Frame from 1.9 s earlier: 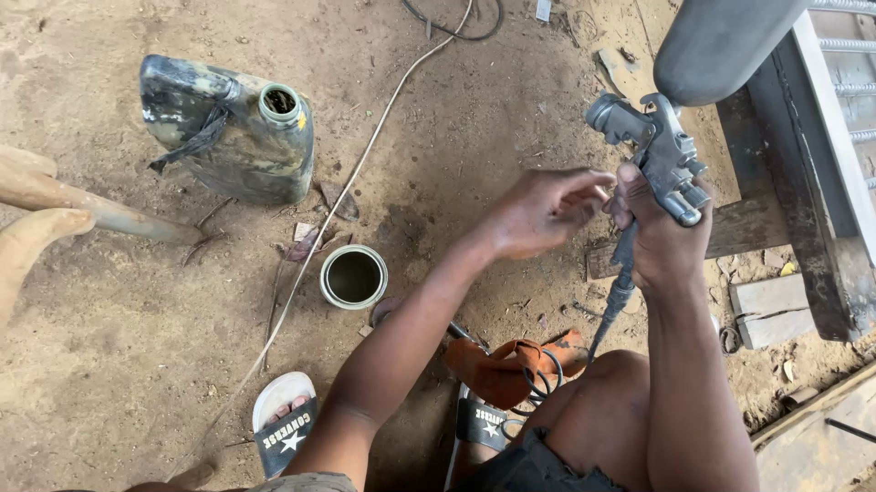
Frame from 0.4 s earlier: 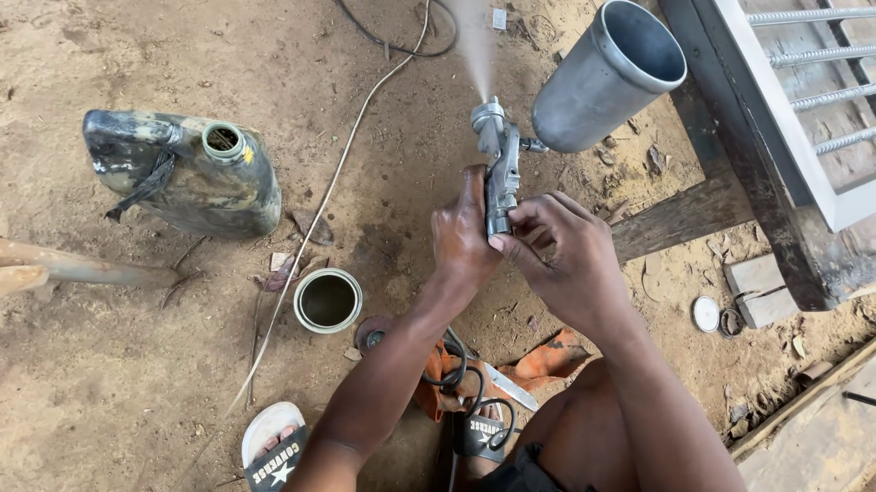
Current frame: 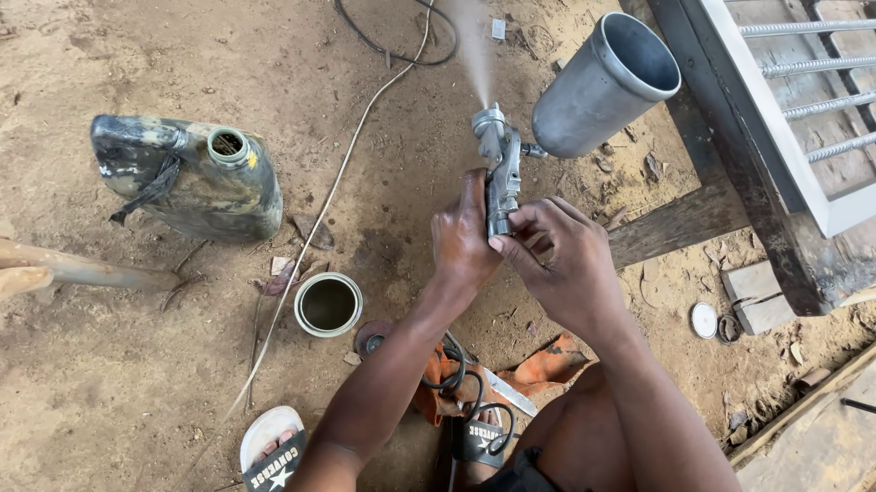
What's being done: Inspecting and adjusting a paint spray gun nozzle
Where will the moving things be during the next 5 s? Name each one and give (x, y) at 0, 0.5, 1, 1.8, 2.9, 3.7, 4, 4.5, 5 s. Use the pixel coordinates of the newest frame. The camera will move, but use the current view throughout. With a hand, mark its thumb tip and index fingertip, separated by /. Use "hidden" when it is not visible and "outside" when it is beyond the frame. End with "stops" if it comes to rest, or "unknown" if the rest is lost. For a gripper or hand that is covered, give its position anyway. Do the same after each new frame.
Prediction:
silver paint spray gun with cup: (506, 161) (502, 162) (502, 163) (503, 166) (424, 148) (417, 134) (355, 146) (439, 149) (458, 159)
left hand: (519, 215)/(493, 177) (511, 213)/(492, 179) (506, 210)/(492, 177) (505, 206)/(492, 186) (427, 170)/(455, 195) (435, 150)/(447, 184) (389, 150)/(406, 178) (478, 178)/(436, 172) (498, 205)/(453, 186)
right hand: (500, 241)/(512, 228) (496, 239)/(514, 235) (497, 239)/(514, 247) (488, 241)/(507, 254) (524, 233)/(538, 243) (533, 236)/(549, 247) (476, 244)/(493, 239) (465, 262)/(480, 257) (470, 258)/(489, 260)

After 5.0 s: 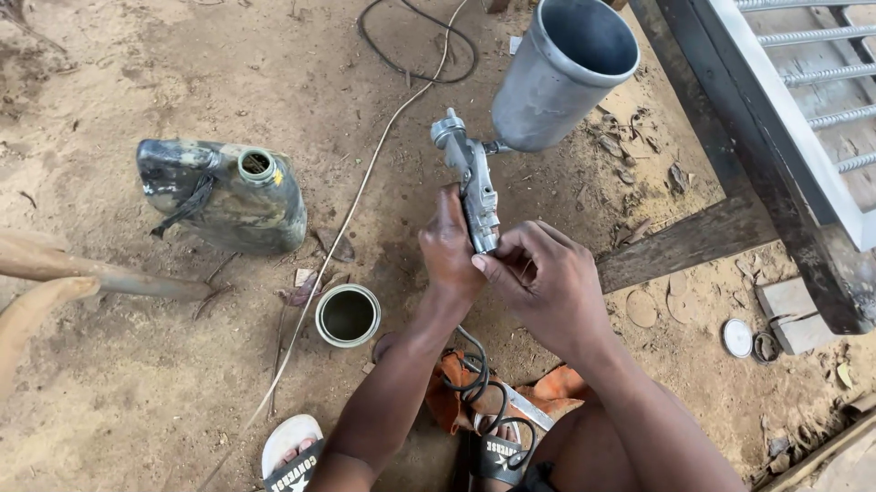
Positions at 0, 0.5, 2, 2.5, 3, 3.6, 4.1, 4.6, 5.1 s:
silver paint spray gun with cup: (475, 171) (474, 171) (478, 168) (483, 166) (480, 171) (484, 172) (494, 176) (492, 174) (482, 174)
left hand: (513, 215)/(472, 197) (492, 201)/(474, 194) (482, 207)/(461, 170) (483, 197)/(473, 173) (476, 213)/(465, 169) (495, 211)/(469, 171) (496, 222)/(477, 179) (496, 209)/(480, 184) (492, 209)/(467, 175)
right hand: (484, 258)/(502, 261) (483, 248)/(505, 259) (496, 229)/(506, 233) (484, 236)/(504, 239) (504, 225)/(494, 232) (501, 223)/(496, 230) (496, 233)/(509, 238) (488, 232)/(498, 238) (497, 223)/(491, 228)

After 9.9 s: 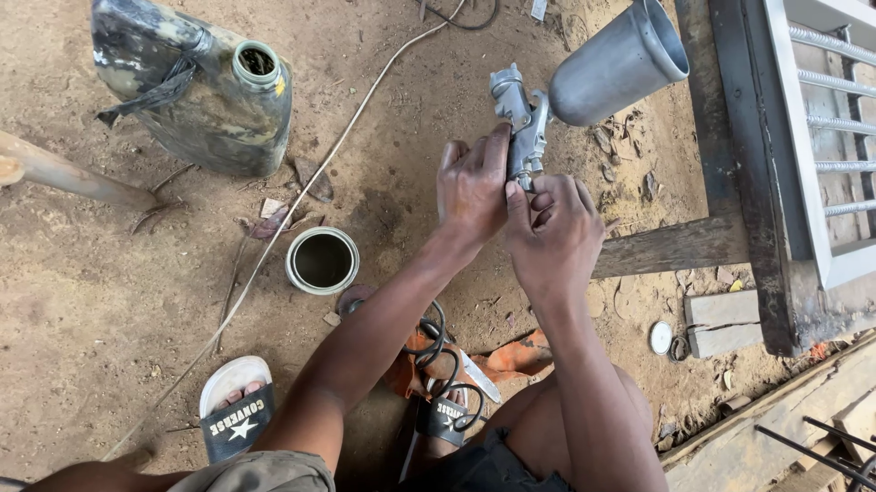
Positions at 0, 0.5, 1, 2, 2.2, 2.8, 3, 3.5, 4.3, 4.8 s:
right hand: (522, 186)/(526, 196) (521, 177)/(514, 192) (524, 176)/(521, 191) (515, 181)/(517, 196) (520, 178)/(519, 198) (517, 181)/(518, 193) stops

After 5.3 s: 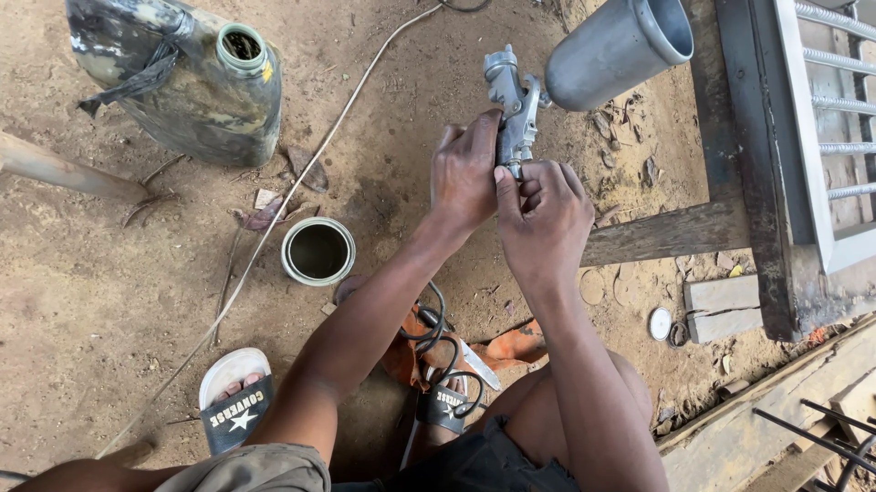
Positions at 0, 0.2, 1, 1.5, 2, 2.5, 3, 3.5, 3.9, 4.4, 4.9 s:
silver paint spray gun with cup: (519, 111) (518, 110) (520, 111) (520, 113) (522, 112) (519, 115) (519, 113) (516, 112) (482, 76) stops
left hand: (507, 154)/(500, 117) (507, 154)/(499, 120) (504, 150)/(501, 110) (502, 155)/(500, 111) (501, 158)/(503, 114) (503, 169)/(500, 116) (504, 160)/(499, 116) (497, 149)/(497, 114) (502, 123)/(493, 113) (504, 123)/(505, 94) (509, 123)/(510, 91)
right hand: (506, 173)/(512, 185) (502, 177)/(512, 189) (511, 171)/(517, 187) (514, 164)/(510, 187) (510, 171)/(515, 193) (517, 165)/(511, 188) (507, 167)/(512, 187) (505, 171)/(512, 182) (490, 194)/(481, 188) (457, 230)/(447, 229) (458, 233)/(452, 221)

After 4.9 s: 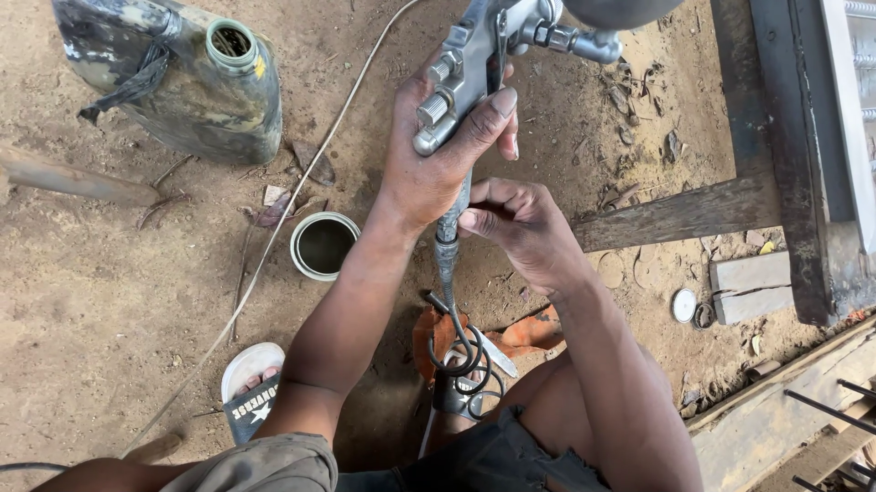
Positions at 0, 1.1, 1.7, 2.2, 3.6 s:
silver paint spray gun with cup: (476, 55) (490, 58) (535, 75) (536, 99) (550, 117)
left hand: (508, 107)/(510, 71) (518, 122)/(504, 94) (544, 160)/(522, 82) (524, 151)/(520, 89) (529, 157)/(529, 116)
right hand: (461, 224)/(455, 211) (459, 229)/(449, 215) (490, 203)/(478, 190) (567, 197)/(577, 172) (556, 183)/(563, 175)

